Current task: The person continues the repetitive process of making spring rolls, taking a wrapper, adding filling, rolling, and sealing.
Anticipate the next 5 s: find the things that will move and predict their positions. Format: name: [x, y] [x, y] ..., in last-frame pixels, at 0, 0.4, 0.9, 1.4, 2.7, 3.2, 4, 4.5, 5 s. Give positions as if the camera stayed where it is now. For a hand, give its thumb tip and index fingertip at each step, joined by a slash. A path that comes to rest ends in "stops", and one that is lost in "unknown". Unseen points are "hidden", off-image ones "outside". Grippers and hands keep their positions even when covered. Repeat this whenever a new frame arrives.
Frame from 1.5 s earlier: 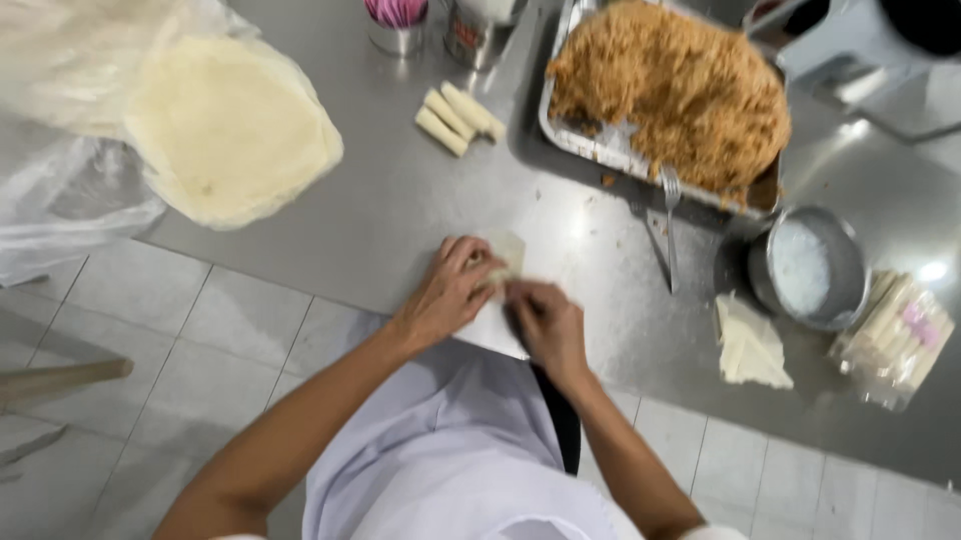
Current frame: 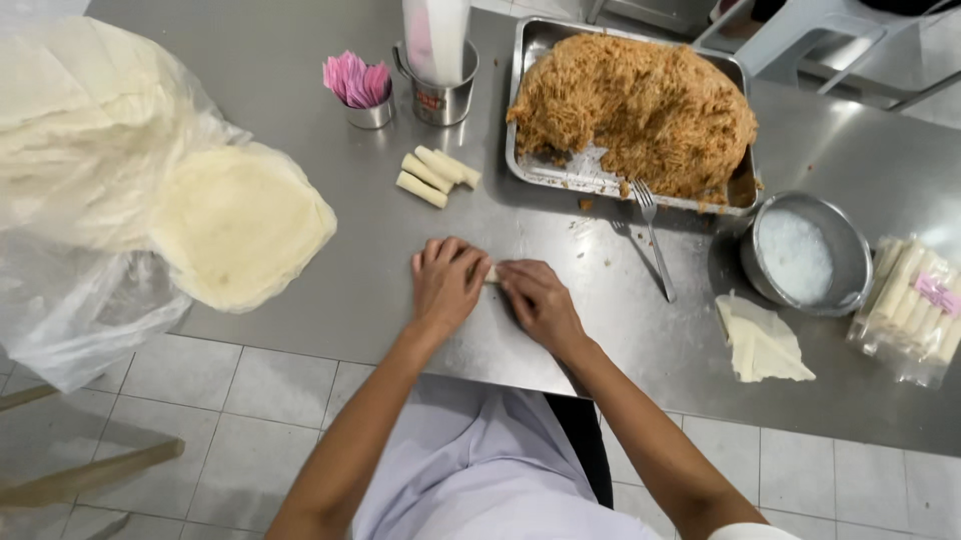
small rolled spring roll: [493, 273] [475, 171] [421, 183] stops
stack of round yellowish wrappers: [243, 225] [243, 225] [221, 230] [249, 217] [512, 297] [479, 297] [438, 249] [220, 225] [220, 225]
thin pale wrapper sheet: hidden hidden hidden hidden hidden hidden hidden [518, 265] [527, 295]
left hand: [488, 257]/[483, 258] [326, 230]/[326, 232] [196, 295]/[161, 284] [234, 244]/[237, 231] [470, 349]/[460, 311] [452, 263]/[451, 251] [365, 219]/[371, 203] [476, 274]/[451, 248] [463, 347]/[443, 314]
right hand: [503, 276]/[497, 271] [467, 194]/[464, 184] [290, 213]/[298, 204] [351, 228]/[353, 212] [485, 339]/[490, 342] [473, 271]/[497, 263] [500, 244]/[508, 245] [569, 242]/[550, 259] [484, 342]/[482, 329]

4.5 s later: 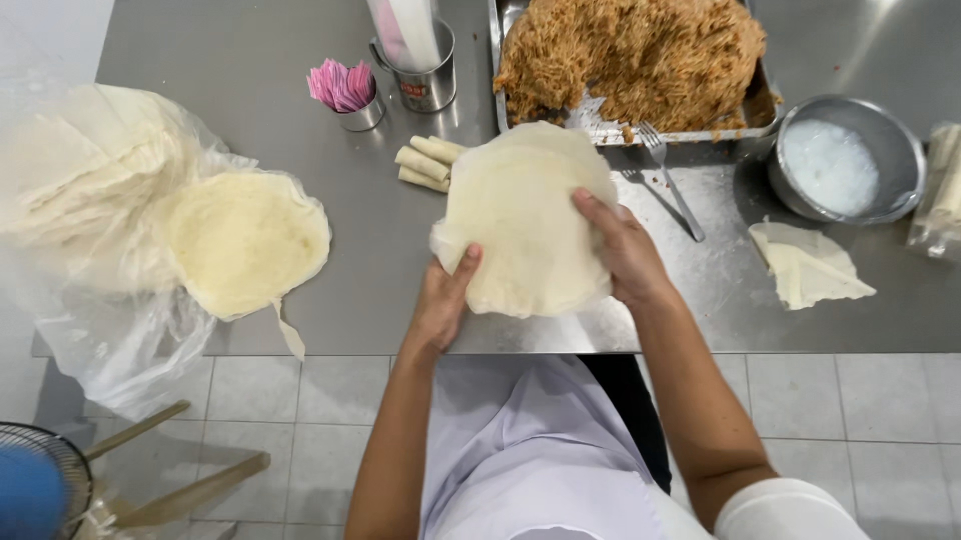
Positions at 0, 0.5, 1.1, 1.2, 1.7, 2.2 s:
thin pale wrapper sheet: [526, 222] [544, 252] [543, 252] [526, 256] [532, 293] [507, 244]
left hand: [483, 238]/[460, 220] [490, 314]/[467, 286] [476, 299]/[478, 295] [472, 304]/[474, 304] [481, 286]/[475, 268] [477, 215]/[478, 206]
right hand: [570, 189]/[557, 210] [508, 305]/[504, 293] [502, 282]/[500, 289] [522, 265]/[508, 259] [511, 282]/[501, 269] [502, 205]/[500, 212]

